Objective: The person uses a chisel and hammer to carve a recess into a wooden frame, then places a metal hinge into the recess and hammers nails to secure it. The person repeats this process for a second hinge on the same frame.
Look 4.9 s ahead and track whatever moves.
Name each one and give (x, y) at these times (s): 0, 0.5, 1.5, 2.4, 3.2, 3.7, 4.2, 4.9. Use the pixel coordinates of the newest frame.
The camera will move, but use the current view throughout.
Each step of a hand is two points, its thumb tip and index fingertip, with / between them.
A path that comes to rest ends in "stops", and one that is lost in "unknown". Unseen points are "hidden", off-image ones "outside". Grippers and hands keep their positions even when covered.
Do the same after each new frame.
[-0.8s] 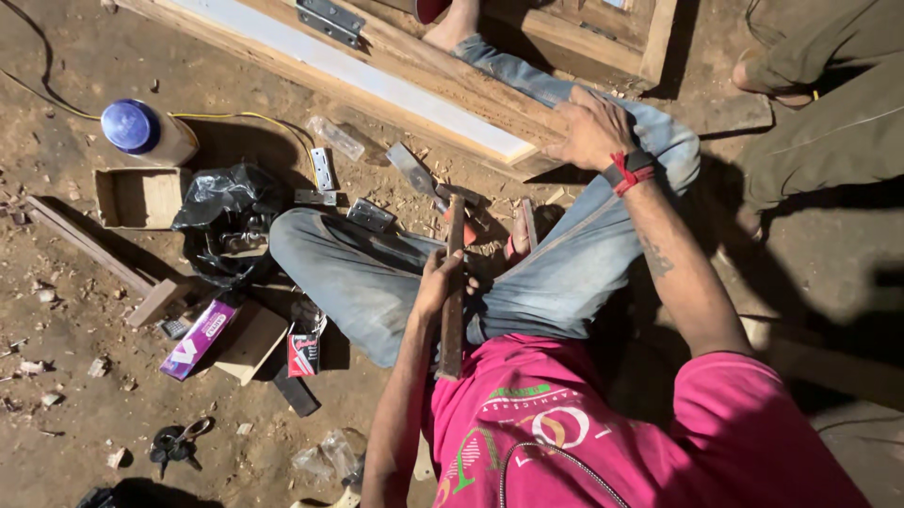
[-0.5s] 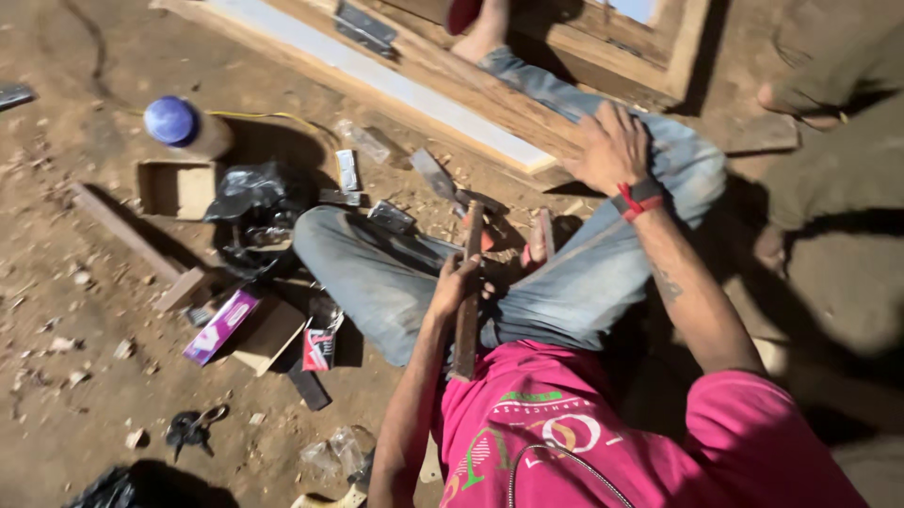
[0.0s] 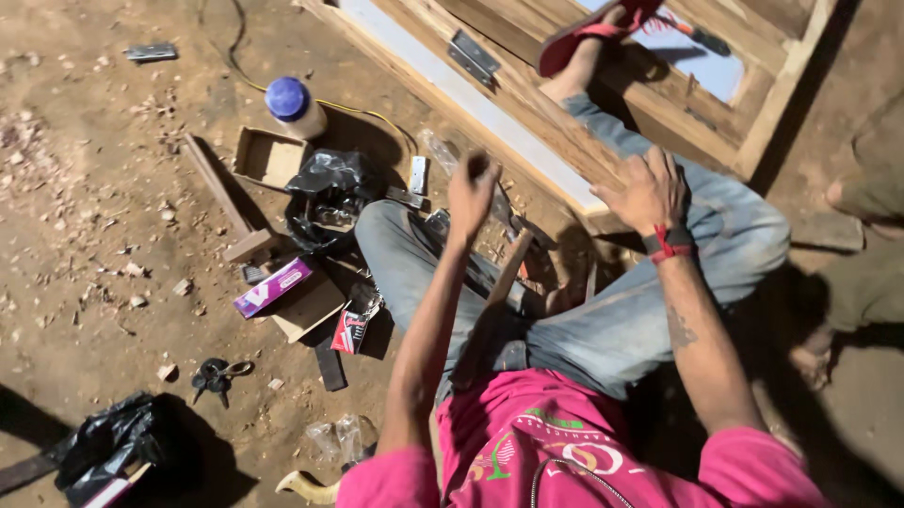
left hand: (501, 159)/(484, 141) (487, 47)/(483, 25) (460, 46)/(452, 25) (513, 232)/(515, 232) (510, 237)/(508, 233) (524, 243)/(515, 240) (516, 238)/(519, 238) (495, 230)/(496, 236)
right hand: (589, 191)/(625, 166) (590, 188)/(628, 165) (593, 188)/(632, 167) (618, 171)/(636, 160) (641, 166)/(644, 156) (623, 165)/(627, 155) (563, 212)/(567, 193) (515, 247)/(524, 210)

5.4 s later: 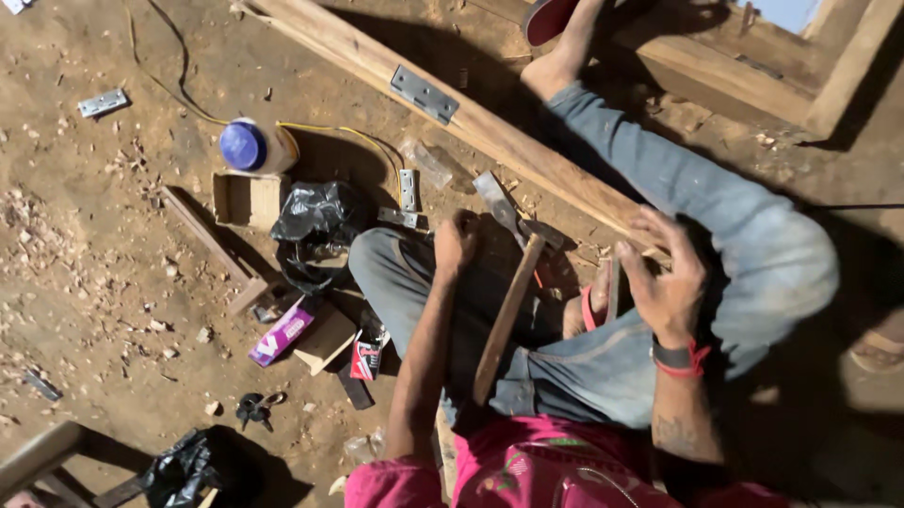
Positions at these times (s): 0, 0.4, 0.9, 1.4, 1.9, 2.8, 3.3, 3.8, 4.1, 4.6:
wooden-handled hammer: (507, 319) (507, 319) (507, 319) (507, 319) (507, 319) (507, 319) (507, 319) (507, 319) (491, 336) (491, 340)
wooden frame with white panel and hinge: (421, 102) (419, 76) (420, 85) (420, 118) (456, 106) (469, 141) (462, 167) (434, 160) stops
left hand: (476, 217)/(475, 212) (477, 222)/(476, 217) (478, 224)/(478, 217) (484, 215)/(478, 198) (371, 240)/(364, 230) (380, 313)/(367, 302) (381, 265)/(372, 247) (523, 282)/(520, 266) (518, 290)/(515, 268) (522, 292)/(515, 271)
right hand: (624, 240)/(646, 207) (624, 238)/(643, 206) (619, 239)/(635, 211) (620, 228)/(634, 202) (649, 192)/(661, 169) (668, 206)/(674, 182) (682, 248)/(698, 214) (663, 261)/(679, 229) (642, 249)/(639, 232) (647, 246)/(639, 234)

